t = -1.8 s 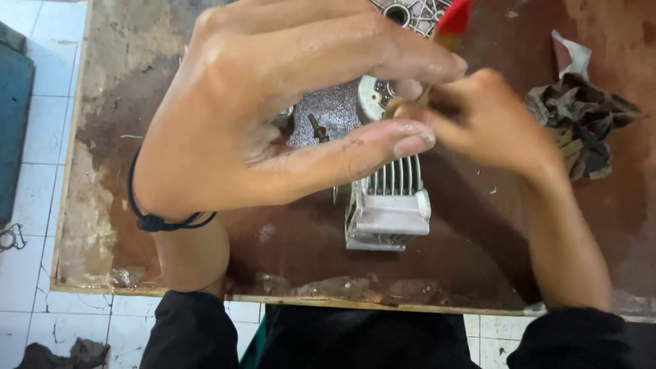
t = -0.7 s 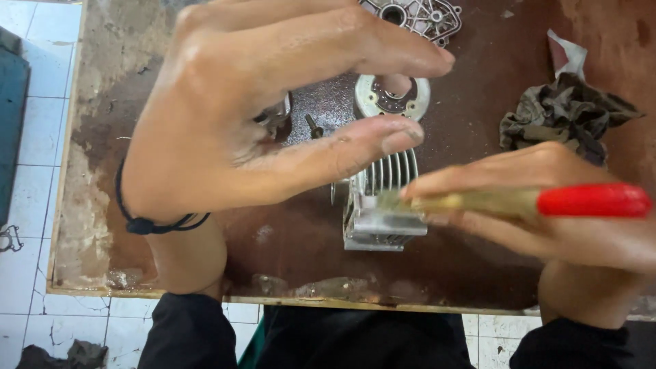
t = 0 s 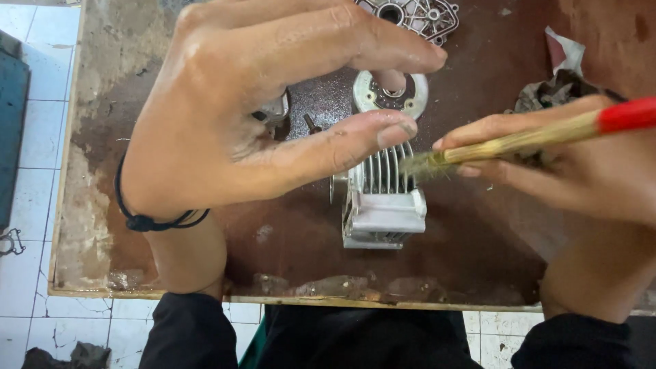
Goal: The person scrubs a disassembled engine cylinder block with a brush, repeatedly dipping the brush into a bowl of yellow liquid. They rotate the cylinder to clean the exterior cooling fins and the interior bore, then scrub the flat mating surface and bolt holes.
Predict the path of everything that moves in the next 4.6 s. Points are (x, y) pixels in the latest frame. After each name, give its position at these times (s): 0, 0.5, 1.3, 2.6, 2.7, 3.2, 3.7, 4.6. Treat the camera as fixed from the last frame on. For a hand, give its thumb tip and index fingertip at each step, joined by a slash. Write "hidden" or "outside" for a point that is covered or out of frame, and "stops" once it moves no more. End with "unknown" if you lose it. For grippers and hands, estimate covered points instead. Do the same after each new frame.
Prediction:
wooden paintbrush with red tip: (523, 141) (536, 138) (518, 107) (486, 175) (468, 180) (484, 193) (503, 190) (466, 235)
finned silver engine cylinder block: (383, 195) (383, 195) (383, 195) (386, 189) (386, 191) (355, 192) (330, 203) (341, 198)
left hand: (373, 129)/(398, 72) (374, 129)/(396, 74) (393, 135)/(412, 80) (401, 237)/(399, 140) (401, 234)/(400, 137) (376, 241)/(378, 161) (333, 262)/(304, 157) (348, 251)/(316, 149)
right hand: (475, 179)/(443, 148) (492, 177)/(466, 156) (461, 157)/(452, 132) (456, 179)/(432, 175) (460, 175)/(432, 173) (454, 192)/(424, 179) (464, 186)/(442, 173) (430, 238)/(412, 219)

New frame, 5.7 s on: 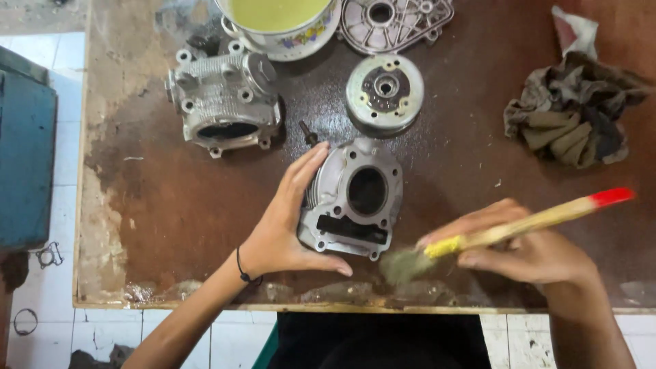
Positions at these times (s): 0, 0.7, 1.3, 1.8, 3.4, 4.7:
wooden paintbrush with red tip: (502, 233) (510, 174) (498, 164) (510, 204) outside outside
finned silver engine cylinder block: (353, 200) (356, 202) (342, 209) (400, 200) (389, 200) (394, 202)
left hand: (348, 270)/(321, 151) (313, 261)/(342, 141) (329, 256)/(301, 163) (376, 254)/(357, 152) (380, 168)/(403, 140) (375, 152)/(407, 139)
right hand: (465, 233)/(454, 213) (451, 185)/(441, 160) (454, 164)/(443, 148) (463, 187)/(461, 152) outside outside

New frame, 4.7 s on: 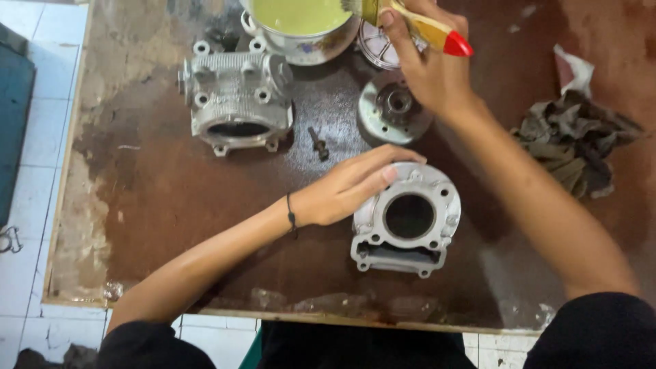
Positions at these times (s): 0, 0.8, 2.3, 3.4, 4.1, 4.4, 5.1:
wooden paintbrush with red tip: (405, 18) (393, 32) (436, 298) (475, 322) (471, 292) (471, 308) (455, 311)
left hand: (394, 168)/(420, 159) (399, 169)/(424, 141) (453, 120)/(468, 199) (459, 191)/(455, 187) (461, 196)/(455, 189) stops
right hand: (385, 20)/(389, 15) (369, 28)/(369, 4) (402, 295)/(396, 263) (468, 354)/(439, 308) (458, 302)/(435, 267) (453, 315)/(429, 278) (448, 321)/(435, 293)

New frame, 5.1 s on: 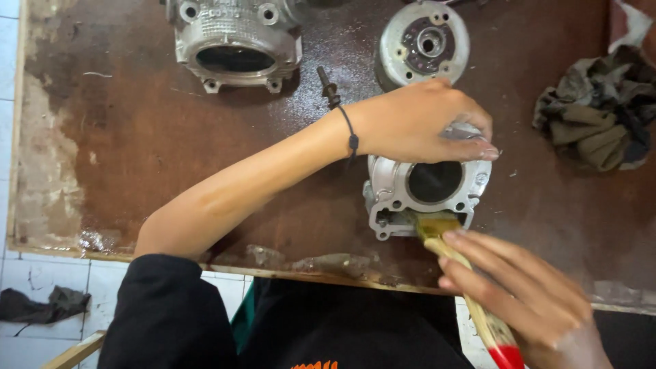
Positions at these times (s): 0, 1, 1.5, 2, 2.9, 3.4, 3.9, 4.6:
wooden paintbrush with red tip: (463, 282) (451, 284) (444, 286) (501, 276) (461, 283) (462, 276) (553, 276) (541, 172)
finned silver engine cylinder block: (428, 184) (432, 171) stops
left hand: (496, 161)/(483, 152) (491, 124)/(476, 121) (491, 121)/(478, 118) (488, 122)/(476, 118) (495, 127)/(490, 124) (491, 125)/(485, 125) (496, 130)/(489, 128) (497, 127)/(489, 127)

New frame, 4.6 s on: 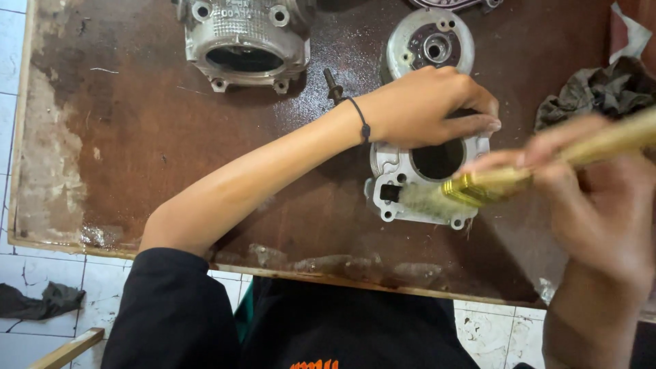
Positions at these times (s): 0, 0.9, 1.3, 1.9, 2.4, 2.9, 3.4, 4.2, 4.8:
wooden paintbrush with red tip: (538, 169) (444, 288) (487, 176) (507, 268) (520, 239) (484, 262) (490, 260) (470, 168) (493, 171)
right hand: (542, 168)/(526, 163) (419, 290)/(434, 275) (476, 186)/(469, 178) (482, 272)/(482, 254) (494, 240)/(501, 216) (454, 266)/(457, 241) (466, 265)/(465, 238) (449, 188)/(446, 170) (470, 177)/(473, 167)

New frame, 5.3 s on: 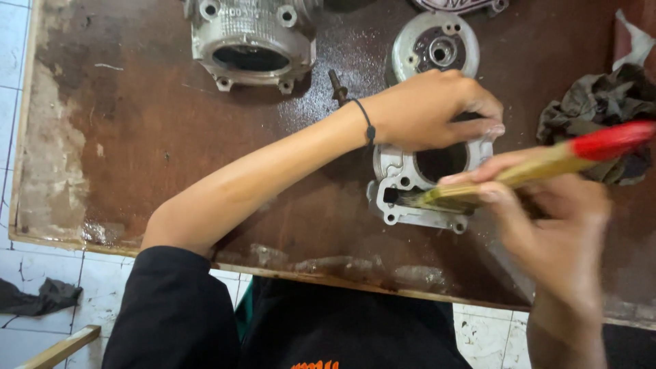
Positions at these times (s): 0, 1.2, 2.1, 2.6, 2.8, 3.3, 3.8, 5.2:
wooden paintbrush with red tip: (507, 174) (490, 196) (495, 222) (443, 207) (456, 210) (443, 202) (486, 219) (468, 215)
right hand: (483, 179)/(484, 171) (471, 206)/(469, 187) (447, 225)/(447, 197) (436, 228)/(430, 197) (476, 237)/(461, 201) (464, 223)/(452, 195) (487, 243)/(484, 211) (473, 254)/(487, 206)

